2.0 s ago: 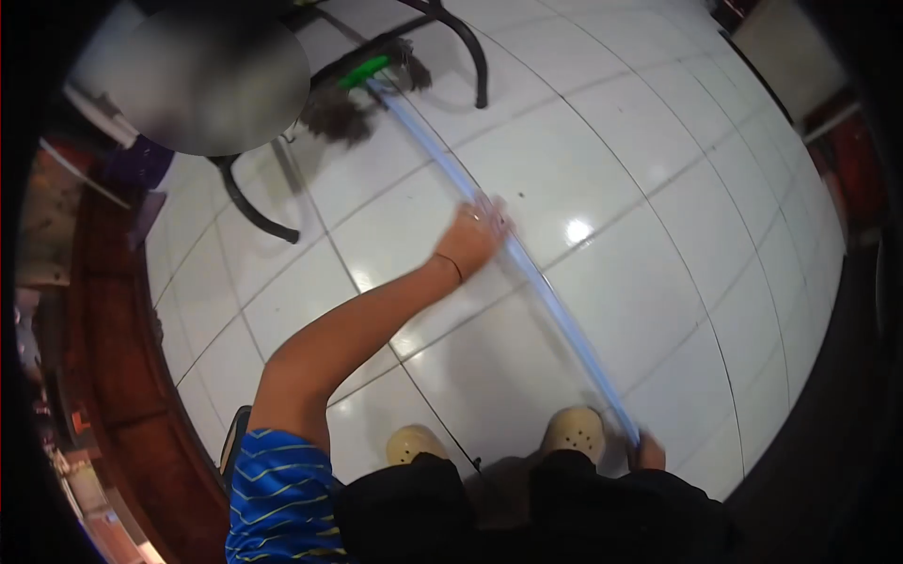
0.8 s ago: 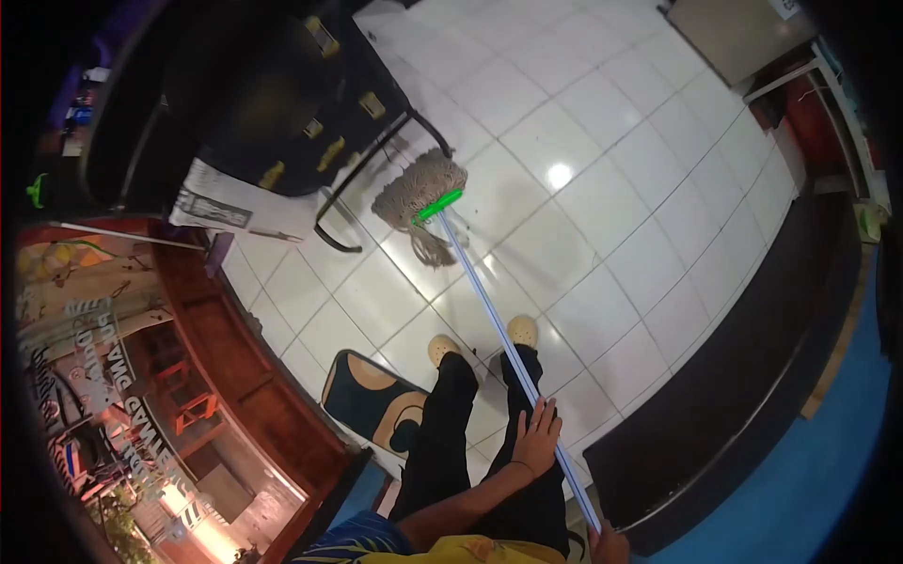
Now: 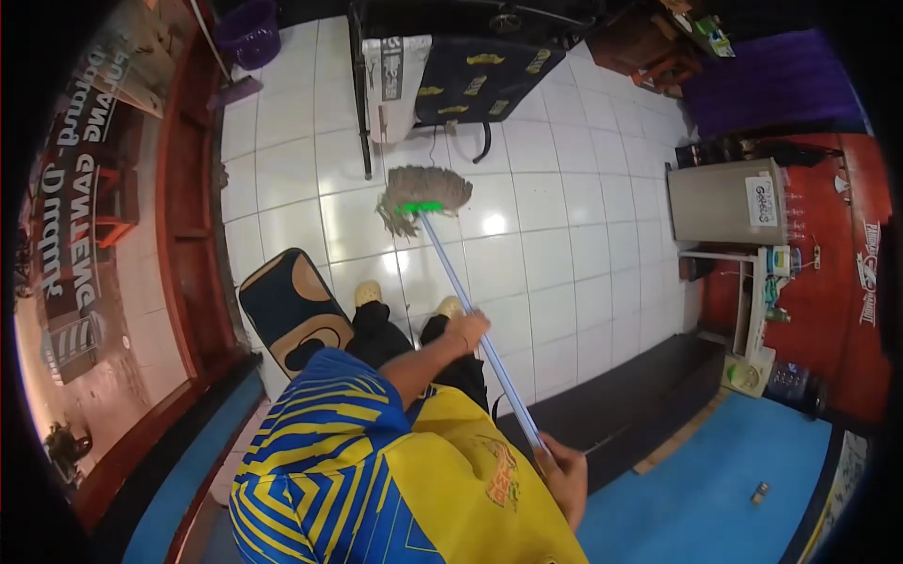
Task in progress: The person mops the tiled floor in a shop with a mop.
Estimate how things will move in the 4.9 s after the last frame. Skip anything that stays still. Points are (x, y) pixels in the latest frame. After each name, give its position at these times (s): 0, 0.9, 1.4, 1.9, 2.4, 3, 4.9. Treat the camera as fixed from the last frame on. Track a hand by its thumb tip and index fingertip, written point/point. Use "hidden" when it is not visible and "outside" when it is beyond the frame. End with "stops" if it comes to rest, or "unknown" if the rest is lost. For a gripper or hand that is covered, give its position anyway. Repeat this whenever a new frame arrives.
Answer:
string mop with blue handle and green clamp: (454, 279) (487, 288) (527, 280) (537, 320) (535, 278) (336, 227) (261, 10)
left hand: (475, 336)/(479, 327) (483, 349)/(492, 333) (504, 339)/(512, 317) (514, 381)/(520, 369) (523, 339)/(526, 320) (386, 279)/(381, 262) (265, 62)/(280, 43)
right hand: (540, 451)/(541, 438) (523, 477)/(533, 466) (549, 458)/(556, 443) (556, 493)/(558, 487) (592, 449)/(604, 423) (449, 390)/(454, 363) (263, 46)/(271, 45)

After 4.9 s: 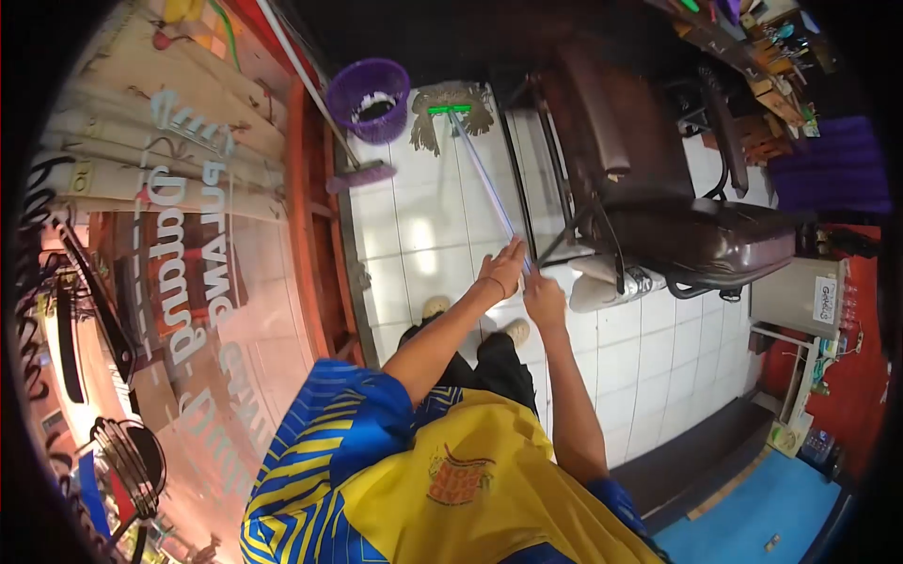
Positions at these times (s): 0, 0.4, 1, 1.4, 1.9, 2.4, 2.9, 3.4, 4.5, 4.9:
string mop with blue handle and green clamp: (484, 178) (496, 216) (512, 317) (512, 216) (506, 247) (510, 306) (501, 210) (493, 256) (454, 143) (453, 114)
left hand: (511, 273)/(519, 242) (507, 301)/(523, 270) (516, 400)/(537, 369) (495, 319)/(517, 287) (512, 323)/(526, 295) (517, 367)/(526, 357) (513, 319)/(512, 287) (507, 340)/(525, 316) (489, 327)/(484, 312) (486, 326)/(479, 307)
right hand: (529, 280)/(530, 270) (541, 326)/(544, 316) (548, 506)/(560, 490) (511, 331)/(522, 312) (524, 397)/(536, 372) (554, 493)/(565, 478) (530, 297)/(537, 289) (527, 417)/(538, 389) (541, 221)/(543, 201) (518, 164)/(523, 160)

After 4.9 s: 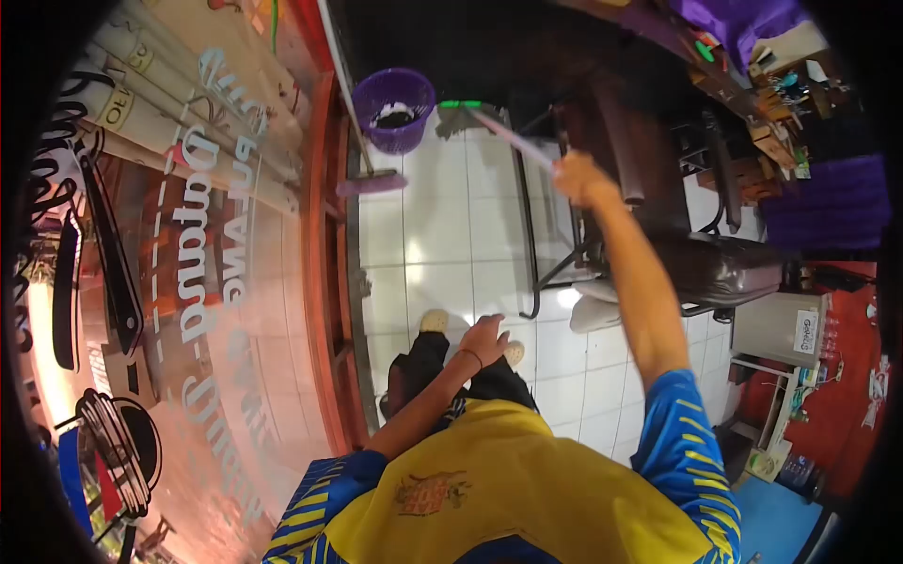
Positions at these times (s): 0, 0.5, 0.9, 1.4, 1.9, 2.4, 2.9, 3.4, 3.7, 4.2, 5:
string mop with blue handle and green clamp: (502, 131) (511, 275) (510, 337) (497, 258) (478, 116) (490, 206) (523, 371) (548, 358) (573, 326) (576, 430) (517, 309)
left hand: (508, 333)/(501, 315) (521, 338)/(528, 306) (521, 392)/(525, 384) (513, 304)/(521, 287) (511, 257)/(505, 234) (497, 304)/(497, 272) (519, 456)/(526, 451) (527, 418)/(539, 414) (531, 390)/(546, 367) (559, 497)/(572, 492) (525, 392)/(533, 359)
right hand: (556, 185)/(559, 182) (577, 456)/(586, 429) (587, 525)/(594, 510) (583, 412)/(587, 398) (531, 138)/(541, 142) (532, 322)/(536, 313) (565, 560)/(569, 555) (558, 518)/(553, 516) (551, 419)/(543, 425) (592, 551)/(584, 552) (546, 421)/(539, 428)

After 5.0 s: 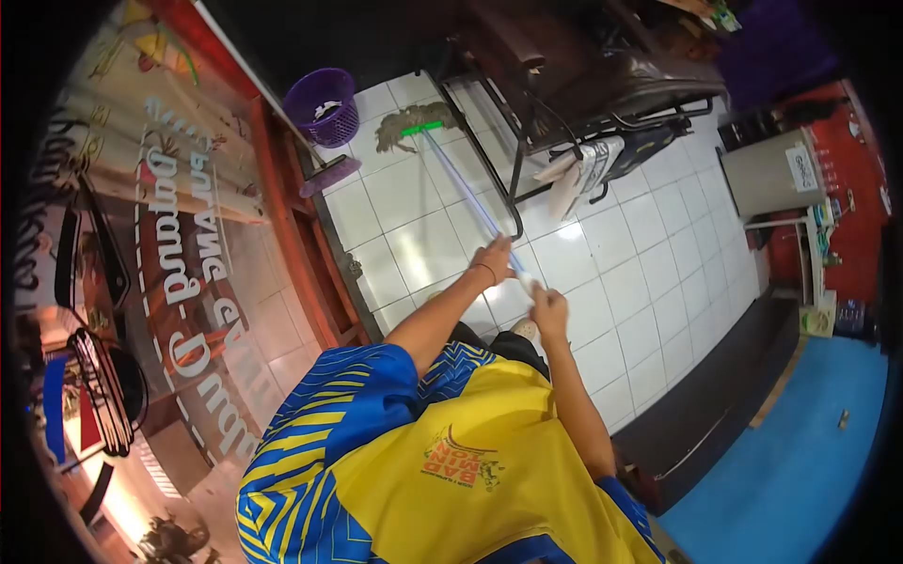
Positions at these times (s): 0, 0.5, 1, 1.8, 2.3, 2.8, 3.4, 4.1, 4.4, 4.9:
string mop with blue handle and green clamp: (464, 189) (475, 219) (556, 338) (500, 248) (564, 352) (495, 268) (410, 193) (497, 307) (460, 277) (406, 251)
left hand: (514, 274)/(508, 239) (519, 304)/(530, 286) (594, 427)/(606, 412) (509, 301)/(516, 286) (595, 416)/(601, 409) (536, 328)/(541, 320) (443, 266)/(453, 235) (536, 348)/(542, 339) (498, 310)/(502, 302) (438, 275)/(431, 262)
right hand: (541, 286)/(539, 300) (580, 371)/(578, 377) (693, 495)/(681, 499) (584, 386)/(588, 403) (712, 492)/(706, 498) (645, 426)/(636, 424) (474, 295)/(481, 316) (703, 455)/(691, 458) (672, 409)/(658, 416) (554, 345)/(548, 355)

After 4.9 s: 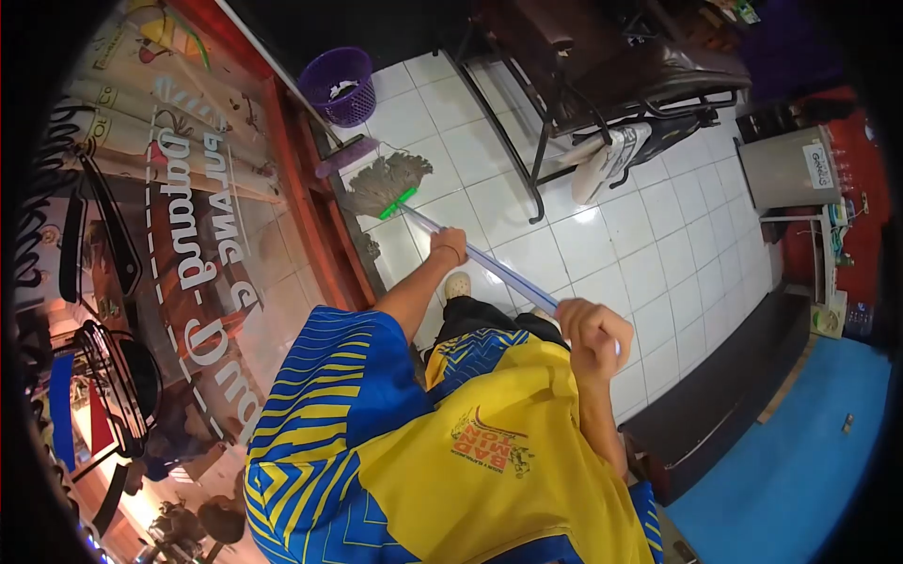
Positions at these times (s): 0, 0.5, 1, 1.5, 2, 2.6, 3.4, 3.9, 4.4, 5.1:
string mop with blue handle and green clamp: (437, 231) (545, 293) (455, 234) (395, 216) (501, 279) (399, 224) (444, 294) (389, 242) (376, 216) (410, 247)
left hand: (464, 256)/(457, 243) (569, 331)/(570, 325) (499, 268)/(501, 260) (431, 241)/(430, 227) (545, 317)/(547, 310) (434, 252)/(432, 243) (521, 329)/(522, 320) (447, 258)/(439, 256) (424, 236)/(420, 225) (457, 280)/(456, 273)
right hand: (600, 332)/(592, 342) (734, 419)/(720, 423) (674, 340)/(662, 345) (549, 292)/(538, 305) (739, 398)/(721, 402) (577, 296)/(569, 310) (808, 409)/(794, 405) (558, 333)/(544, 331) (494, 296)/(490, 273) (554, 368)/(550, 342)

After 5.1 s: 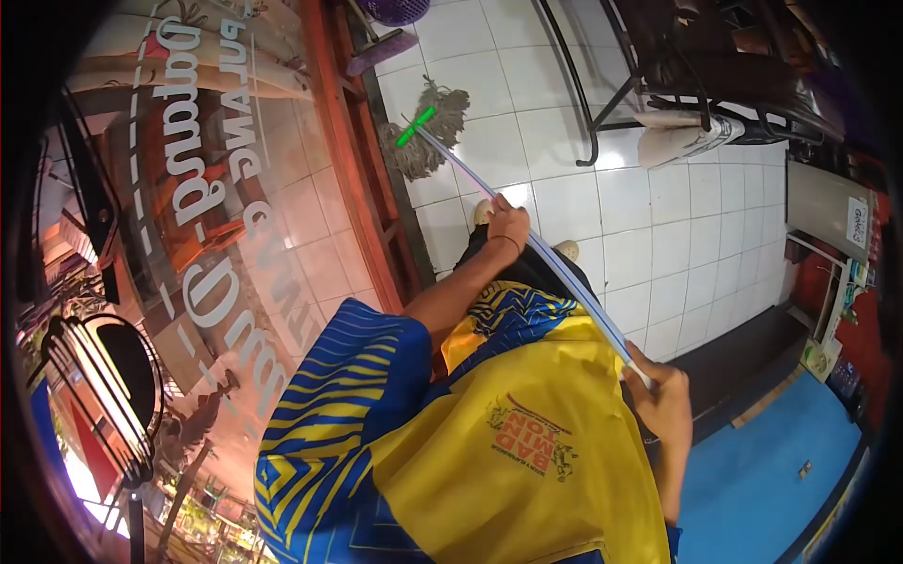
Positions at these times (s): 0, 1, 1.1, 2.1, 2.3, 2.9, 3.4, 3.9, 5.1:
string mop with blue handle and green clamp: (480, 182) (541, 208) (534, 197) (607, 285) (616, 270) (587, 247) (591, 248) (625, 285) (571, 266)
left hand: (514, 222)/(513, 213) (578, 263)/(579, 259) (569, 249)/(568, 245) (556, 254)/(548, 237) (552, 246)/(551, 234) (526, 219)/(532, 212) (546, 241)/(546, 230) (583, 295)/(583, 281) (592, 320)/(588, 315)
right hand: (633, 372)/(635, 343) (690, 414)/(693, 390) (686, 400)/(687, 374) (676, 378)/(659, 381) (686, 370)/(665, 371) (663, 349)/(652, 355) (655, 359)/(651, 356) (677, 400)/(677, 389) (665, 445)/(670, 432)

